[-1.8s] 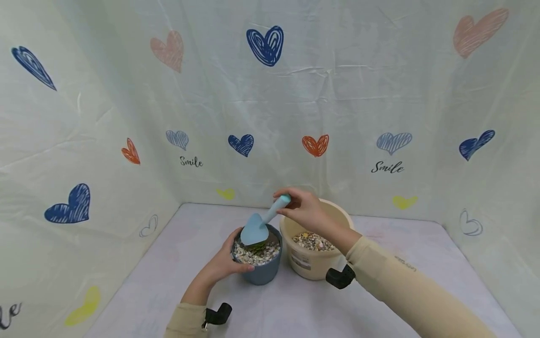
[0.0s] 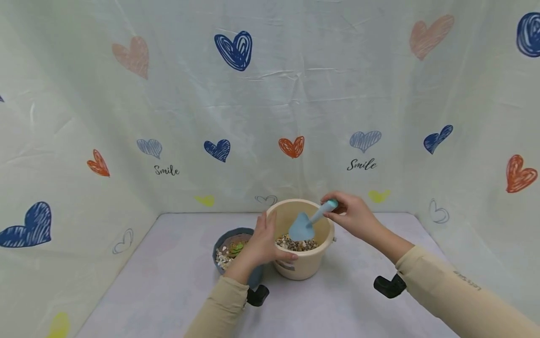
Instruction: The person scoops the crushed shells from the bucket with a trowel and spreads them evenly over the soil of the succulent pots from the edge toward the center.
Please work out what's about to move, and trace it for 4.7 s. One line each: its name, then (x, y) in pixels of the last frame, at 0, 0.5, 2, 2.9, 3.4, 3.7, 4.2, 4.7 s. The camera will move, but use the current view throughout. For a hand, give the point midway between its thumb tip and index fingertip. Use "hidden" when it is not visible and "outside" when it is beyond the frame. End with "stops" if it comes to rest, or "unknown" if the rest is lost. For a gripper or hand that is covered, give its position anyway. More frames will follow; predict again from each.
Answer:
light blue trowel: (310, 222) (313, 221) (308, 230) (302, 229) (299, 230) (296, 232) stops
right hand: (321, 210) (322, 211) (311, 226) (306, 226) (304, 224) (302, 227) stops

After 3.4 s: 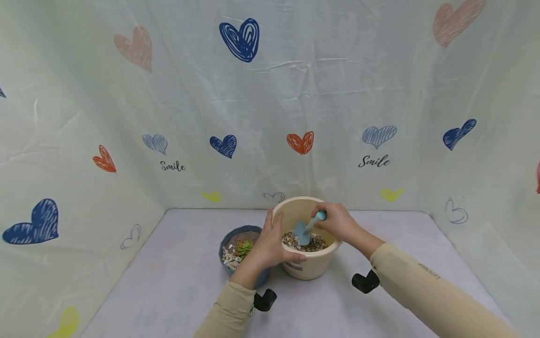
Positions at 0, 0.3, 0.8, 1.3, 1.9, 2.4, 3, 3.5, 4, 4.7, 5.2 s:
light blue trowel: (307, 229) (304, 232) (303, 234) (304, 234) (305, 235) (305, 233) (308, 231) (310, 230) (314, 229) (317, 231) (319, 232)
right hand: (312, 223) (310, 226) (312, 228) (311, 229) (312, 229) (313, 226) (318, 221) (325, 217) (331, 219) (339, 221) (343, 221)

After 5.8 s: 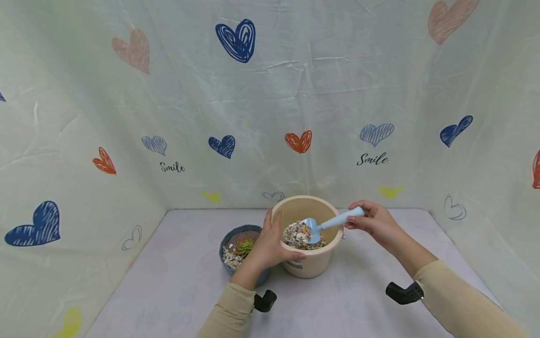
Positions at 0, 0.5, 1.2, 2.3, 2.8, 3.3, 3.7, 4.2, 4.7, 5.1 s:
light blue trowel: (319, 227) (318, 225) (302, 219) (265, 224) (262, 227) (262, 229) (261, 229) (261, 230) stops
left hand: (291, 232) (287, 232) (251, 229) (220, 245) (224, 249) (229, 246) (231, 248) (231, 249) (231, 252) (232, 254)
right hand: (347, 216) (347, 214) (331, 209) (291, 211) (287, 214) (286, 215) stops

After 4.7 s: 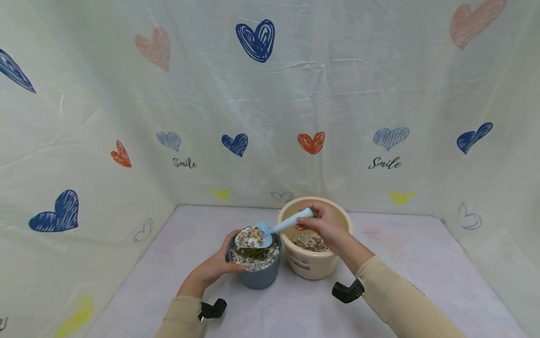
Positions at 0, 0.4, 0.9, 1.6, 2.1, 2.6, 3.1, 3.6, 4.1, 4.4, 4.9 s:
light blue trowel: (271, 231) (271, 233) (270, 235) (267, 239) (266, 240) (264, 239) (262, 239) (261, 237) stops
left hand: (240, 249) (241, 252) (243, 254) (246, 257) stops
right hand: (296, 218) (295, 219) (293, 220) (289, 223) (285, 223) (279, 220) (275, 218) (273, 216) (272, 215) (271, 214) (268, 212)

